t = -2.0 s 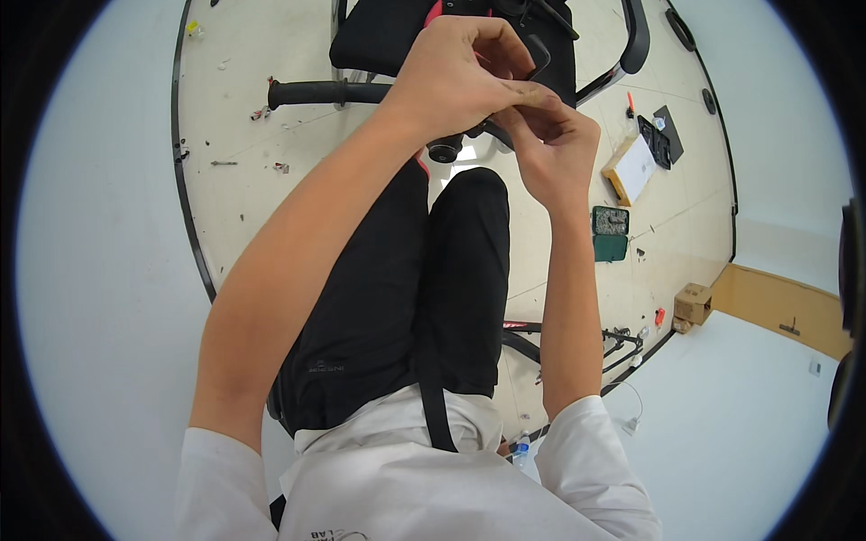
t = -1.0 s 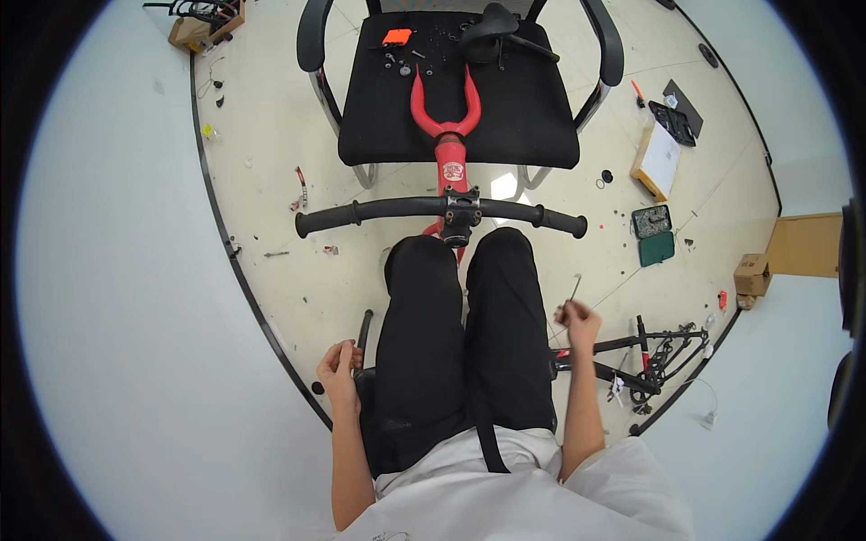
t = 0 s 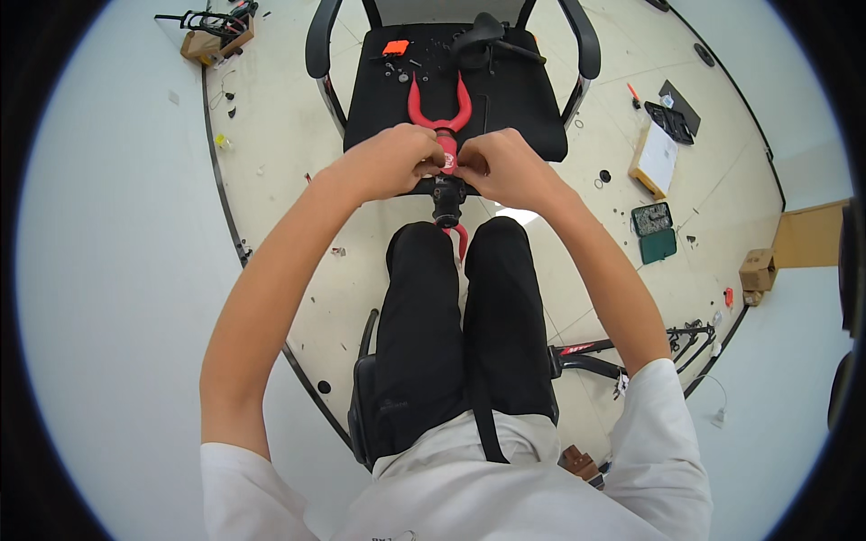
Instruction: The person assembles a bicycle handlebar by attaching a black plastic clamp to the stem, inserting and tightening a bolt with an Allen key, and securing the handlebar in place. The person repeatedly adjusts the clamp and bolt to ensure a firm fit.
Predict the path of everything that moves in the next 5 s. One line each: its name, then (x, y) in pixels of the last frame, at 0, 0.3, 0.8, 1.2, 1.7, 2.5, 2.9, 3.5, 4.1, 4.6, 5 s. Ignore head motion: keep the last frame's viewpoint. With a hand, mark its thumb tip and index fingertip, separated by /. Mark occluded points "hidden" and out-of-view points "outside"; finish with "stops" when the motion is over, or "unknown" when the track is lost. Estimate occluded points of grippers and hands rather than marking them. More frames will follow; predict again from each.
left hand: (431, 171)/(439, 165) (429, 170)/(435, 164) (435, 167)/(432, 164) (438, 167)/(427, 162) (433, 168)/(430, 162) (434, 173)/(431, 166) (431, 167)/(435, 158) (419, 190)/(435, 168) (434, 165)/(427, 166) (436, 212)/(437, 190) (441, 206)/(435, 189)
right hand: (463, 170)/(464, 164) (469, 172)/(463, 168) (464, 166)/(471, 167) (464, 172)/(468, 167) (464, 171)/(466, 163) (461, 168)/(471, 161) (469, 171)/(468, 156) (470, 184)/(462, 167) (471, 161)/(463, 148) (486, 121)/(501, 125) (482, 108)/(481, 118)

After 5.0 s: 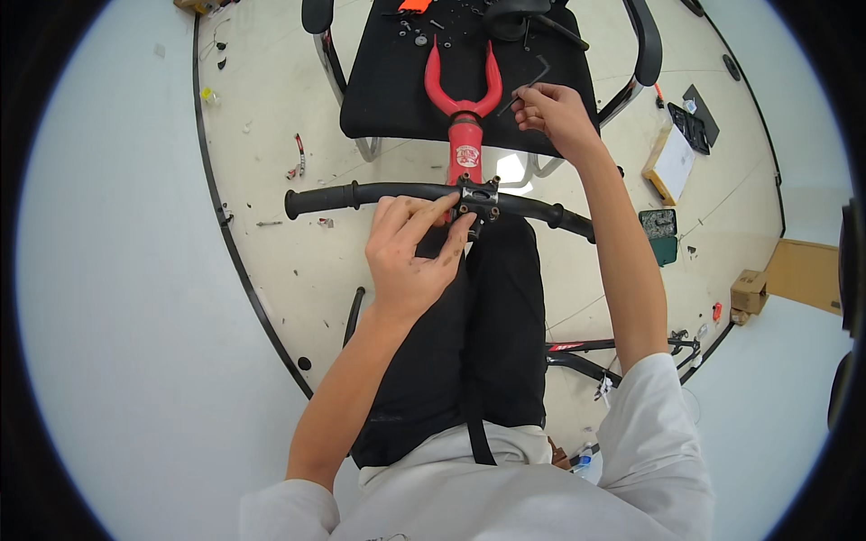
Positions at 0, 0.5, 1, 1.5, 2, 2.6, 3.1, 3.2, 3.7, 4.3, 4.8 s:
black L-shaped Allen key: (528, 85) (498, 130) (489, 130) (481, 112) (496, 112) (494, 122) (582, 167) (586, 175) (594, 199) (539, 139) (522, 129)
small dark bolt: hidden (462, 184) hidden hidden hidden (470, 177) (466, 163) (445, 126) (411, 91) (394, 107) (394, 107)
small dark bolt: (495, 181) (495, 181) (495, 181) (495, 181) (495, 181) (495, 181) (495, 181) (495, 181) (495, 181) (501, 168) (503, 164)
left hand: (460, 216)/(456, 197) (465, 195)/(459, 187) (463, 163)/(466, 153) (475, 163)/(475, 150) (480, 158)/(471, 140) (472, 171)/(475, 160) (456, 163)/(458, 145) (436, 132)/(434, 116) (412, 89)/(390, 86) (498, 165)/(504, 154) (498, 161)/(498, 150)
right hand: (517, 93)/(512, 102) (489, 142)/(486, 142) (473, 154)/(482, 144) (472, 138)/(462, 118) (473, 132)/(469, 123) (490, 127)/(469, 111) (580, 157)/(565, 146) (583, 167)/(570, 157) (574, 191)/(560, 186) (516, 145)/(508, 143) (505, 139)/(502, 130)

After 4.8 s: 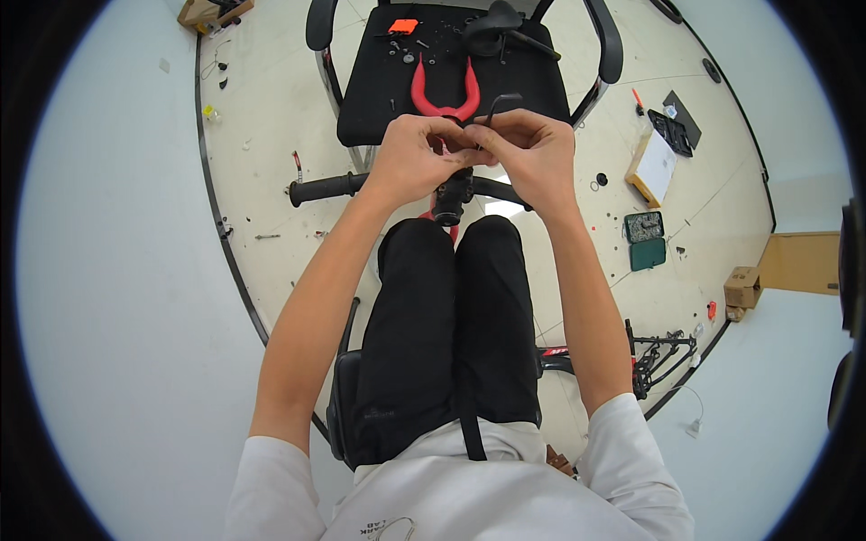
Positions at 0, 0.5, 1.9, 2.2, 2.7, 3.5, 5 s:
black L-shaped Allen key: (489, 119) (499, 114) (465, 132) (464, 141) (455, 141) (456, 143) (561, 165)
small dark bolt: (476, 153) (483, 152) (396, 105) stops
small dark bolt: hidden hidden (446, 177) (448, 177) (443, 172) (451, 170) (383, 98)
left hand: (473, 153)/(473, 145) (474, 162)/(477, 155) (442, 176)/(449, 163) (441, 178)/(448, 165) (445, 179)/(450, 168) (450, 174)/(454, 157) (385, 95)/(372, 95)
right hand: (475, 129)/(473, 124) (498, 124)/(481, 117) (459, 142)/(449, 137) (457, 149)/(448, 145) (445, 163)/(445, 146) (453, 156)/(446, 146) (564, 158)/(547, 153)

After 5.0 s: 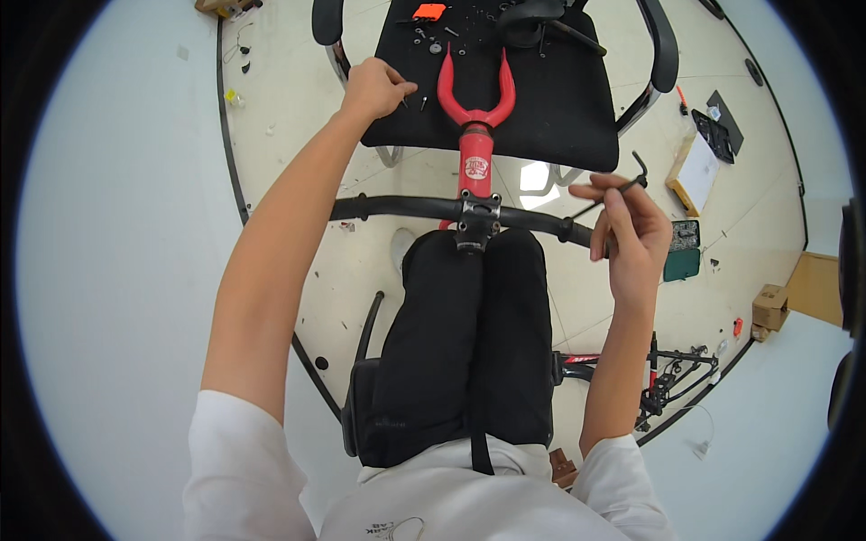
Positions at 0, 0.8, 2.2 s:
black L-shaped Allen key: (608, 197) (545, 174) (535, 183)
small dark bolt: (413, 91) (422, 106) (422, 106)
small dark bolt: (495, 227) (502, 208) (505, 210)
left hand: (414, 89)/(400, 88) (491, 199)/(497, 182) (512, 220)/(504, 200)
right hand: (612, 190)/(594, 180) (536, 177)/(518, 174) (521, 192)/(512, 179)

